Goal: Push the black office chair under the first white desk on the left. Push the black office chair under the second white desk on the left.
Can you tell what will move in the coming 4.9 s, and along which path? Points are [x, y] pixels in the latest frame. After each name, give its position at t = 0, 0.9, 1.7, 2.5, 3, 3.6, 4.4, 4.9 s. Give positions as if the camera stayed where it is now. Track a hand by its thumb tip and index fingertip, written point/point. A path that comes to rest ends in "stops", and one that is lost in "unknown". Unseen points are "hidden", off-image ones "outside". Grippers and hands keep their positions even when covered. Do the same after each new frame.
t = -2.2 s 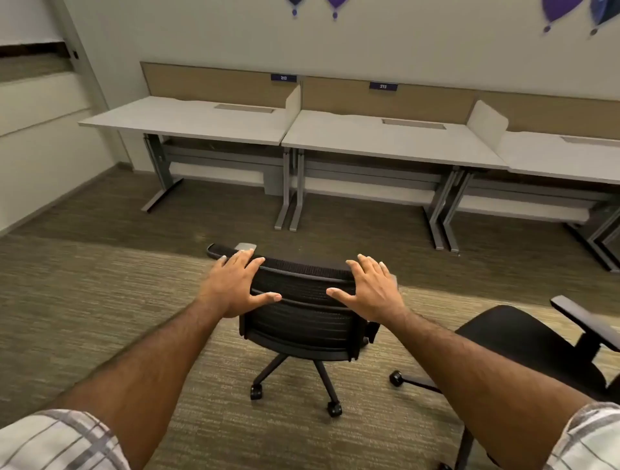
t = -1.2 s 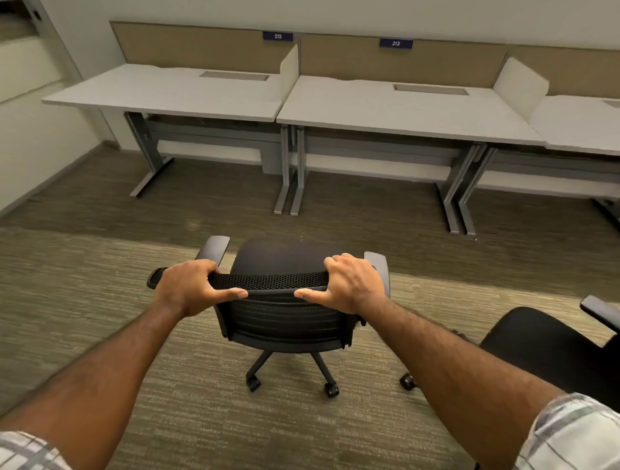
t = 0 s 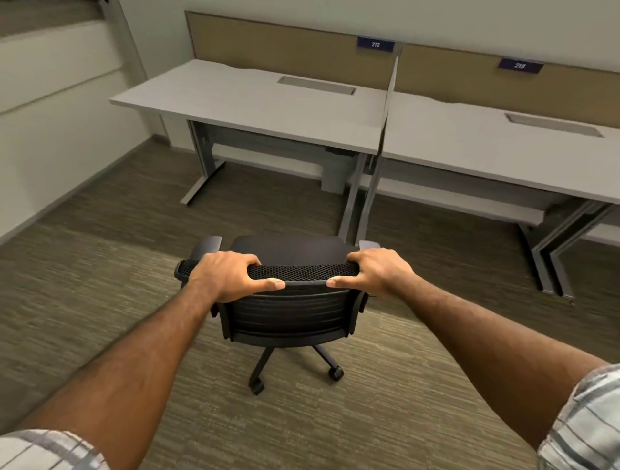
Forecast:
black office chair: [289, 302] [202, 178] [125, 132] [99, 111] [82, 112] [85, 119] hidden hidden
left hand: [284, 282]/[262, 267] [186, 158]/[180, 168] [105, 111]/[115, 120] [76, 89]/[89, 97] [65, 84]/[86, 97] [122, 102]/[156, 93] [223, 287]/[286, 274] outside
right hand: [327, 280]/[353, 274] [219, 162]/[248, 166] [135, 119]/[169, 129] [117, 99]/[142, 109] [114, 103]/[137, 103] [145, 124]/[178, 110] [214, 314]/[294, 344] outside

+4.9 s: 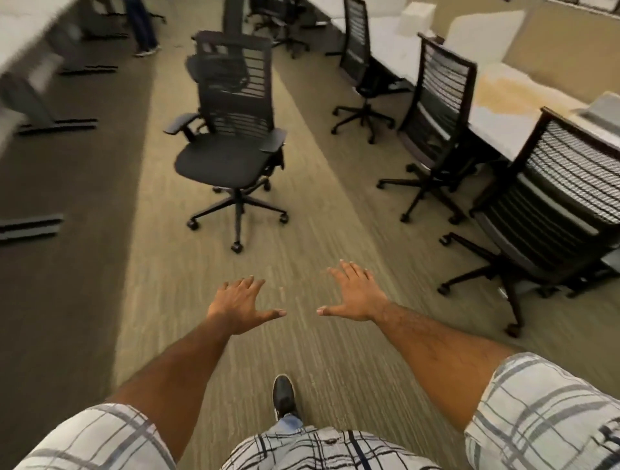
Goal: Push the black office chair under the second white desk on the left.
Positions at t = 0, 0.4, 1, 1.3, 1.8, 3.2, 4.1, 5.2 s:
black office chair: [231, 147] [231, 147] [231, 147] [231, 147] [231, 147] [231, 147] [243, 151] [214, 166]
left hand: [285, 308]/[263, 274] [291, 222]/[278, 209] [316, 136]/[296, 137] [316, 123]/[298, 125] [316, 87]/[299, 96] [257, 39]/[243, 56] [278, 45]/[262, 48] [249, 49]/[235, 76]
right hand: [316, 305]/[334, 262] [334, 229]/[357, 206] [349, 143]/[361, 135] [347, 127]/[355, 118] [339, 93]/[343, 83] [263, 36]/[252, 37] [252, 28]/[235, 44] [229, 44]/[219, 61]

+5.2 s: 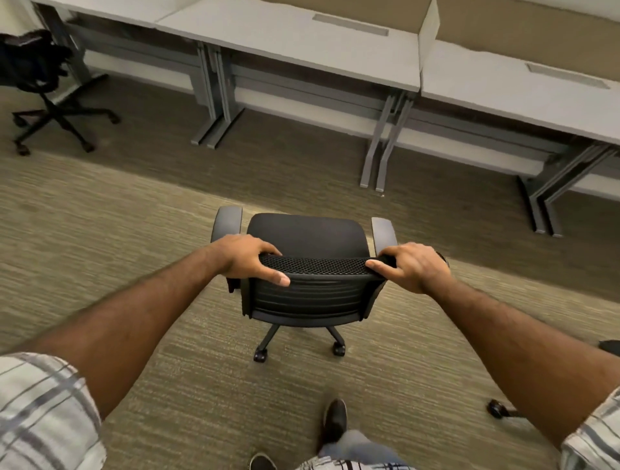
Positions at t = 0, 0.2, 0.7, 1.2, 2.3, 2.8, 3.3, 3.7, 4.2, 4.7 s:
black office chair: [308, 276] [299, 260] [275, 203] [249, 163] [215, 85] [207, 67] [196, 54] [194, 51] [200, 38] [200, 38]
left hand: [291, 275]/[283, 255] [283, 235]/[275, 226] [276, 160]/[262, 161] [220, 94]/[218, 106] [177, 23]/[180, 42] [169, 6]/[173, 27] outside/[173, 21] [167, 3]/[179, 14] [199, 6]/[217, 14] [249, 49]/[272, 49]
right hand: [367, 259]/[377, 259] [351, 222]/[363, 229] [314, 147]/[332, 159] [261, 97]/[283, 117] [205, 33]/[228, 51] [194, 19]/[215, 37] [191, 14]/[212, 35] [196, 19]/[218, 30] [214, 20]/[238, 22] [250, 50]/[286, 68]

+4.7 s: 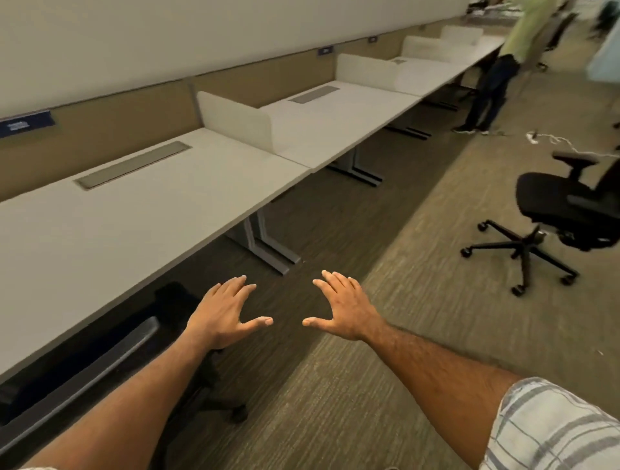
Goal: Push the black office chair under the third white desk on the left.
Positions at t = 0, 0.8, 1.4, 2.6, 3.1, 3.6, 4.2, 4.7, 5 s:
left hand: [271, 317]/[255, 278] [585, 266]/[574, 230] outside outside outside outside outside outside outside
right hand: [304, 318]/[315, 279] outside outside outside outside outside outside outside outside

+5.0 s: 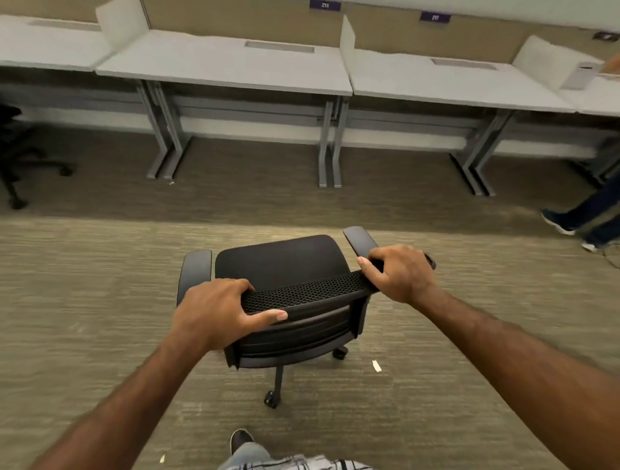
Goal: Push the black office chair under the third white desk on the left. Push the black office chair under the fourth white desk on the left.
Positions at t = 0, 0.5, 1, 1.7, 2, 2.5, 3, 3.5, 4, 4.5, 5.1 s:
black office chair: [289, 305] [272, 277] [258, 232] [242, 179] [228, 160] [211, 141] [198, 133] [194, 133] [194, 133] [205, 150] [205, 150]
left hand: [285, 314]/[253, 295] [247, 242]/[224, 240] [222, 169]/[205, 174] [214, 97]/[200, 108] [201, 79]/[187, 89] [177, 60]/[166, 69] [148, 39]/[148, 56] [139, 39]/[140, 55] [138, 37]/[139, 51] [91, 15]/[85, 10] outside
right hand: [358, 257]/[374, 274] [316, 214]/[325, 228] [280, 156]/[293, 171] [254, 94]/[262, 106] [238, 77]/[246, 89] [212, 58]/[222, 71] [184, 49]/[196, 63] [176, 48]/[187, 62] [177, 46]/[186, 50] [127, 20]/[138, 11] [31, 31]/[32, 20]

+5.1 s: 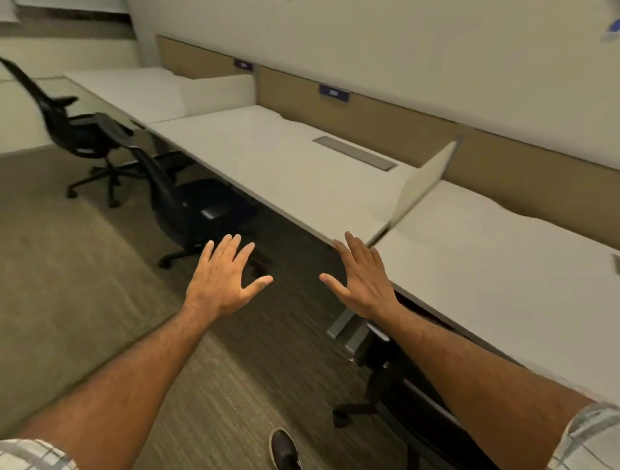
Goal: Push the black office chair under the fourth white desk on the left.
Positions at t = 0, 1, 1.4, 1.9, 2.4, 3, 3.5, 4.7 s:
left hand: [262, 272]/[242, 243] [85, 217]/[56, 216] [7, 176]/outside outside outside outside outside outside
right hand: [317, 271]/[329, 237] [133, 213]/[137, 192] [56, 176]/[64, 152] [15, 152]/[28, 137] outside outside outside outside/[6, 65]

